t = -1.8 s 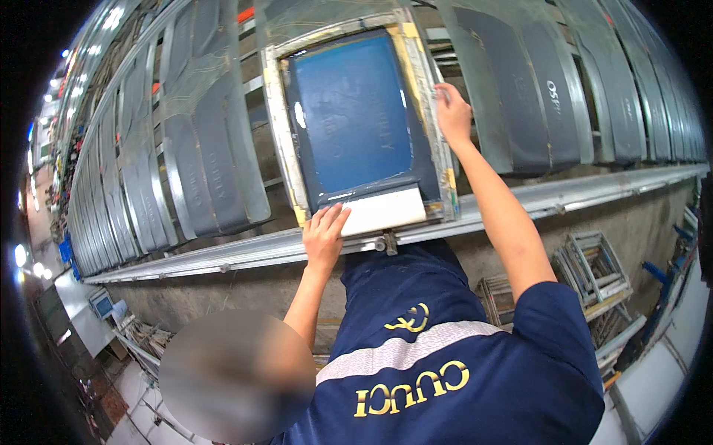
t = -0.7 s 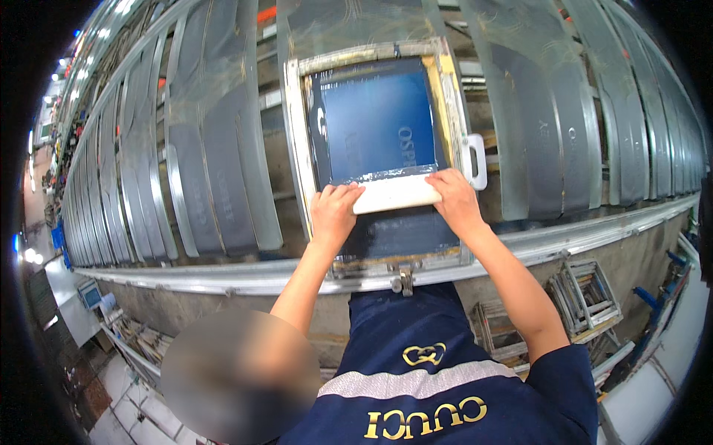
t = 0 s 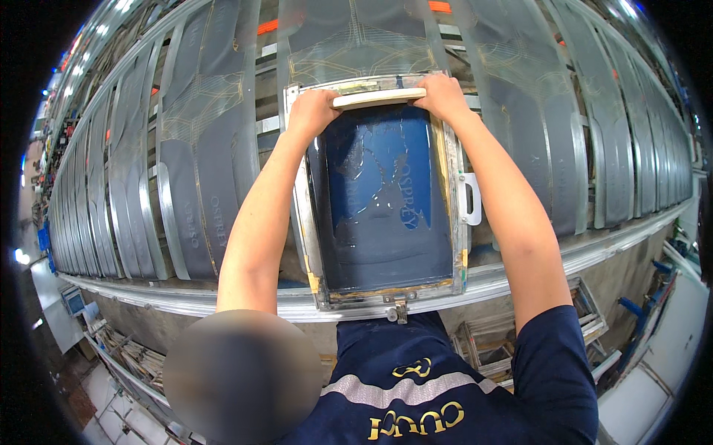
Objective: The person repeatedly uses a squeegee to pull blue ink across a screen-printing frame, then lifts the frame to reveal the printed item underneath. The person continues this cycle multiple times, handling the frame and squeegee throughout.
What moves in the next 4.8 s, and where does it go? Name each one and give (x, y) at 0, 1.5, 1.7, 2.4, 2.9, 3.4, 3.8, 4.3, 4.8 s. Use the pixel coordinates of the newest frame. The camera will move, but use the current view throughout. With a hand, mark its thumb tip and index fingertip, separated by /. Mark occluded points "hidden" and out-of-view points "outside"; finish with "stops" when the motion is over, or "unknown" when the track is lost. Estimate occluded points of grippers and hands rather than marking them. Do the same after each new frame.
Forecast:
metal screen-printing frame with blue mesh: (382, 191) (382, 191) (382, 191) (377, 195) (254, 209) (220, 207) (219, 215) (218, 217) (205, 219)
pale wooden squeegee: (379, 98) (379, 118) (386, 197) (392, 264) (288, 273) (236, 281) (230, 293) (228, 228) (216, 148)
left hand: (336, 109)/(342, 100) (335, 130)/(343, 119) (341, 196)/(348, 192) (345, 274)/(357, 259) (261, 293)/(257, 273) (207, 293)/(210, 277) (202, 305)/(205, 291) (197, 240)/(201, 224) (192, 160)/(197, 149)
right hand: (416, 105)/(416, 95) (417, 123)/(415, 111) (428, 200)/(423, 185) (459, 154)/(459, 148) (340, 170)/(344, 163) (267, 195)/(270, 190) (265, 187)/(268, 182) (277, 197)/(284, 187) (248, 146)/(243, 132)

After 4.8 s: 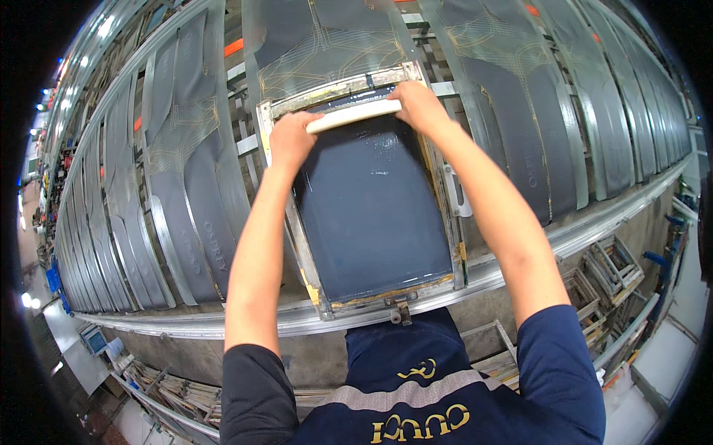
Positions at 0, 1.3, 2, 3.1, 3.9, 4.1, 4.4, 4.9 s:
metal screen-printing frame with blue mesh: (365, 191) (365, 191) (365, 191) (365, 191) (315, 213) (245, 232) (212, 239) (217, 245)
pale wooden squeegee: (353, 115) (356, 130) (375, 228) (386, 265) (356, 281) (287, 293) (244, 303) (238, 308)
left hand: (312, 130)/(321, 116) (312, 145)/(317, 132) (320, 237)/(335, 216) (336, 276)/(350, 262) (322, 302)/(323, 285) (262, 311)/(260, 297) (224, 321)/(222, 307) (214, 324)/(215, 311)
right hand: (399, 113)/(391, 98) (399, 127)/(397, 114) (421, 209)/(410, 194) (433, 260)/(424, 246) (412, 146)/(411, 140) (320, 184)/(322, 178) (261, 214)/(263, 209) (260, 208)/(262, 202)

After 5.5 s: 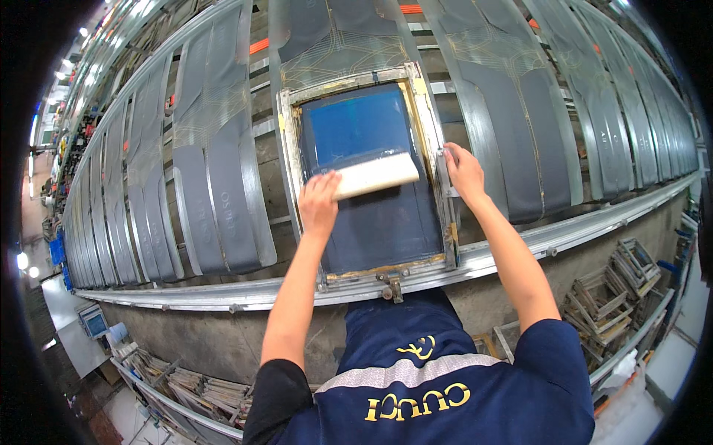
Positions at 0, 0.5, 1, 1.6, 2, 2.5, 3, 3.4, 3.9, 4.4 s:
pale wooden squeegee: (373, 176) (360, 115) (384, 256) (375, 226) (358, 104) (382, 249) (357, 133) (356, 109) (381, 248) (389, 244)
left hand: (326, 196)/(336, 177) (321, 128)/(329, 119) (342, 267)/(353, 253) (343, 237)/(343, 226) (322, 123)/(324, 112) (339, 262)/(350, 249) (318, 150)/(325, 134) (320, 126)/(324, 112) (337, 258)/(347, 247) (349, 262)/(357, 248)
right hand: (443, 155)/(444, 147) (398, 118)/(392, 105) (428, 257)/(419, 241) (411, 221)/(419, 215) (396, 107)/(393, 96) (429, 252)/(419, 237) (402, 129)/(395, 116) (398, 110)/(392, 98) (421, 252)/(415, 233) (447, 131)/(446, 126)

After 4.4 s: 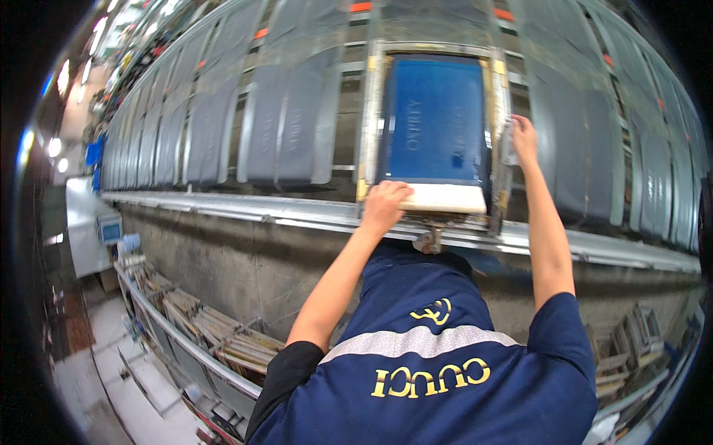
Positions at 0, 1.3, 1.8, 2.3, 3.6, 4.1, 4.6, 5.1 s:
metal screen-printing frame with blue mesh: (435, 133) (303, 127) (295, 127) (285, 130) (275, 129) (280, 121) (284, 117) (291, 133)
pale wooden squeegee: (438, 198) (277, 198) (260, 209) (248, 214) (236, 212) (240, 205) (244, 196) (260, 200)
left hand: (396, 206)/(408, 192) (249, 205)/(255, 193) (245, 209)/(246, 196) (241, 210)/(240, 199) (235, 211)/(235, 200) (235, 203)/(238, 194) (236, 199)/(241, 188) (241, 200)/(245, 189)
right hand: (510, 118)/(509, 114) (336, 123)/(338, 119) (330, 127)/(332, 122) (323, 131)/(327, 122) (312, 132)/(319, 123) (319, 127)/(324, 119) (325, 121)/(327, 116) (332, 122)/(334, 116)

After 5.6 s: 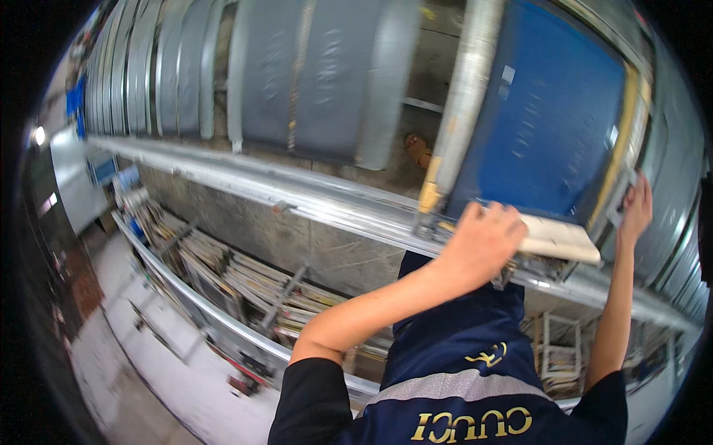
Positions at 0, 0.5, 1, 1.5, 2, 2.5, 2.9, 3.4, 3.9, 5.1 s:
metal screen-printing frame with blue mesh: (546, 125) (573, 131) (578, 127) (554, 121) (537, 120) (533, 119) (552, 140) (553, 125) stops
pale wooden squeegee: (550, 238) (557, 242) (557, 243) (551, 245) (524, 213) (510, 206) (500, 235) (569, 84) (563, 95) (560, 81)
left hand: (502, 248)/(514, 230) (530, 261)/(534, 245) (531, 267)/(536, 252) (513, 250)/(513, 242) (460, 215)/(482, 204) (449, 213)/(472, 203) (439, 229)/(471, 222) (501, 61)/(530, 52) (508, 72)/(529, 62) (510, 55)/(517, 50)
right hand: (640, 183)/(639, 173) (665, 192)/(660, 186) (665, 199)/(660, 191) (648, 187)/(642, 176) (627, 145)/(625, 136) (622, 142)/(619, 132) (622, 148)/(620, 138) (626, 149)/(640, 128) (598, 133)/(602, 115) (598, 111)/(598, 101)

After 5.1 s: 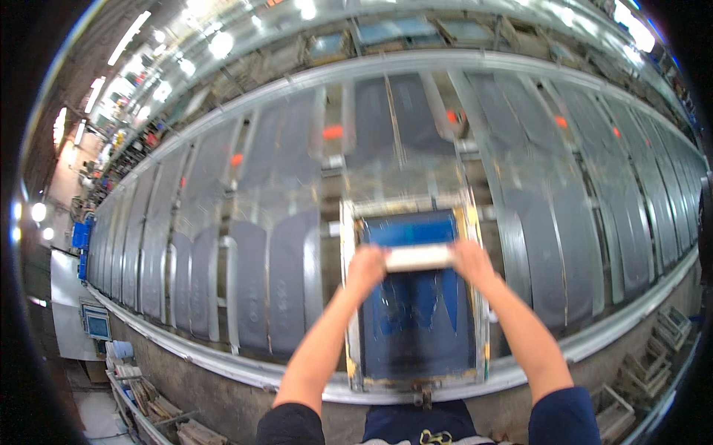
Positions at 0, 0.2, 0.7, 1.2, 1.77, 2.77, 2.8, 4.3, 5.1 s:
metal screen-printing frame with blue mesh: (414, 291) (414, 291) (414, 291) (414, 291) (414, 291) (311, 296) (301, 296) (282, 303) (286, 302)
pale wooden squeegee: (419, 258) (421, 322) (417, 286) (417, 224) (422, 364) (326, 361) (315, 363) (285, 272) (288, 263)
left hand: (382, 261)/(386, 256) (382, 326)/(390, 320) (377, 295)/(384, 286) (379, 237)/(385, 225) (381, 369)/(390, 362) (291, 371)/(298, 357) (285, 372)/(290, 357) (254, 279)/(261, 267) (264, 264)/(271, 258)
right hand: (455, 256)/(452, 249) (458, 323)/(453, 314) (458, 286)/(453, 274) (451, 230)/(448, 218) (456, 369)/(454, 351) (385, 274)/(386, 271) (374, 279)/(375, 274) (344, 288)/(347, 283) (315, 269)/(308, 257)

